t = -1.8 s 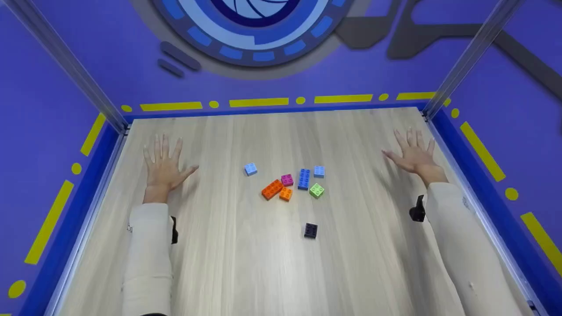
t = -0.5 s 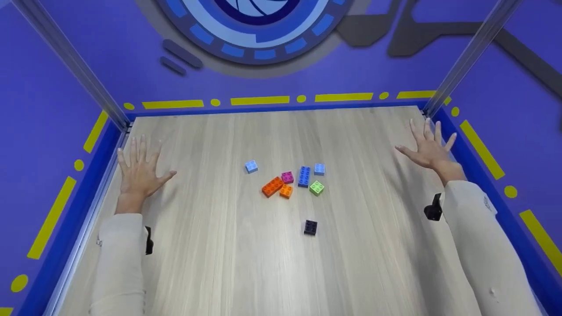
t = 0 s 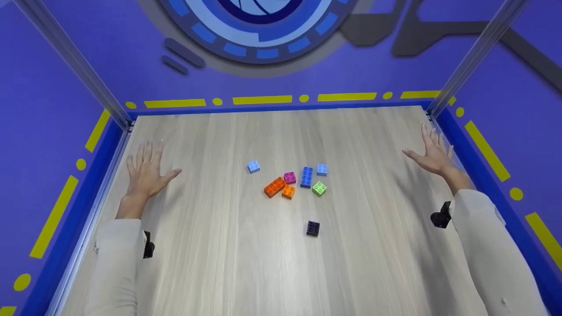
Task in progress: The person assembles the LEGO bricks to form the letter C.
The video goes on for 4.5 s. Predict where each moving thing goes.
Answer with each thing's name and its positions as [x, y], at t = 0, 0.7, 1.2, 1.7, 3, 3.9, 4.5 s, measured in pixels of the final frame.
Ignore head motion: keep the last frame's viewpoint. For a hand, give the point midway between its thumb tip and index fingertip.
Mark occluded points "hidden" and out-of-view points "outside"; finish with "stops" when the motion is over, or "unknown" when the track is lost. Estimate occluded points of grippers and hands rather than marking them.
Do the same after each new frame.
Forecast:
long red-orange LEGO brick: [275, 187] [275, 187] [275, 187] [275, 187] [290, 196] [297, 210] [296, 211]
left hand: [176, 159] [206, 169] [237, 184] [270, 195] [286, 202] [293, 213] [295, 214]
right hand: [415, 141] [389, 155] [350, 181] [320, 189] [301, 198] [311, 213] [315, 229]

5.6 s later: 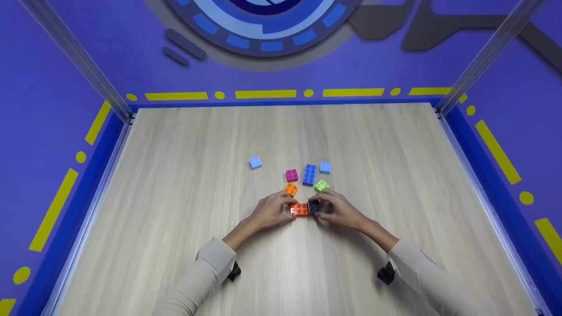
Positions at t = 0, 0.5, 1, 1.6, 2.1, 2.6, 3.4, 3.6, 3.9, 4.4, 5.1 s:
light blue square LEGO brick: [325, 167] [325, 167] [325, 167] [325, 167] [325, 167] [325, 167] [326, 166] [321, 163] [310, 162] [291, 183] [285, 202]
left hand: [300, 214] [300, 214] [300, 213] [300, 213] [306, 182] [322, 168] [328, 169] [326, 167] [314, 167] [296, 188] [292, 205]

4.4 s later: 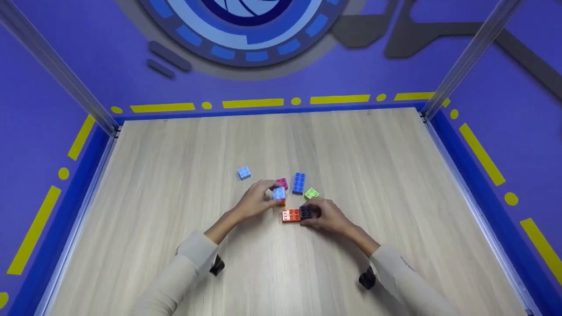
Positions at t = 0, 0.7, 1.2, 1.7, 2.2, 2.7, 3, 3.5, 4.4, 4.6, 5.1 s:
light blue square LEGO brick: [279, 193] [274, 212] [279, 212] [280, 215] stops
light blue square LEGO brick: [244, 173] [244, 173] [244, 173] [244, 173] [244, 173] [244, 173] [244, 173] [244, 173] [257, 181] [265, 189] [275, 206]
left hand: [285, 197] [282, 215] [285, 215] [286, 218] [287, 219] [288, 220] [283, 212] [247, 174] [261, 186] [267, 194] [279, 211]

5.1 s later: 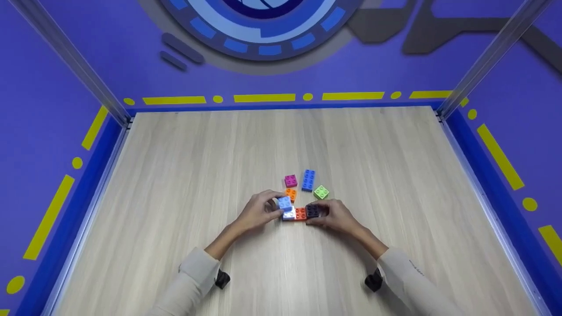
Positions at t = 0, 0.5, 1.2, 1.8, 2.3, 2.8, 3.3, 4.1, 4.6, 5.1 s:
orange square LEGO brick: [291, 193] [291, 193] [291, 193] [291, 193] [291, 193] [291, 193] [290, 194] [274, 191] [281, 194] [287, 203]
left hand: [288, 207] [290, 211] [293, 212] [292, 213] [293, 215] [293, 210] [291, 196] [277, 196] [283, 200] [290, 208]

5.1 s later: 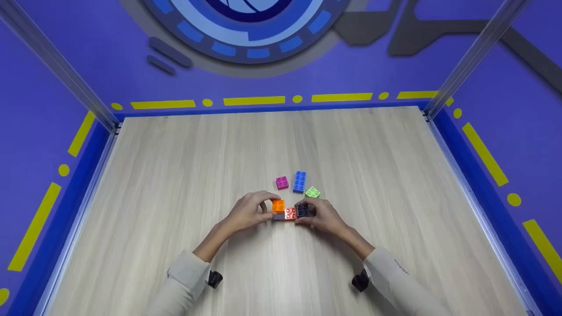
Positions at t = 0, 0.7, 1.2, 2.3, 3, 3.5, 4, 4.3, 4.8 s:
magenta square LEGO brick: [282, 183] [282, 183] [282, 183] [282, 182] [270, 187] [275, 193] [277, 200] stops
left hand: [281, 210] [283, 211] [285, 212] [284, 186] [273, 190] [279, 196] [281, 204] [280, 207] [283, 209]

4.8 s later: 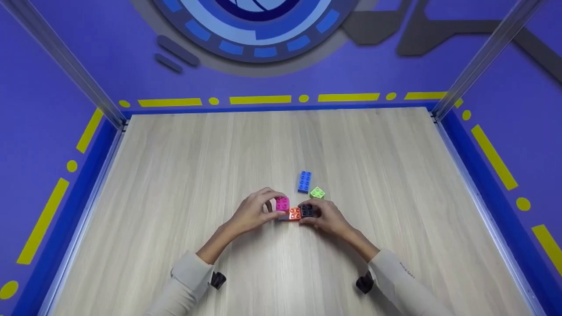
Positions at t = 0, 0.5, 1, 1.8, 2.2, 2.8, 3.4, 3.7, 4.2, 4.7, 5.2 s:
long blue LEGO brick: [304, 182] [304, 182] [304, 182] [304, 182] [304, 182] [304, 182] [301, 182] [302, 182] [303, 183] [298, 197] [296, 198]
right hand: [303, 217] [303, 217] [303, 218] [303, 217] [307, 213] [313, 179] [304, 186] [303, 186] [304, 188] [297, 201] [295, 203]

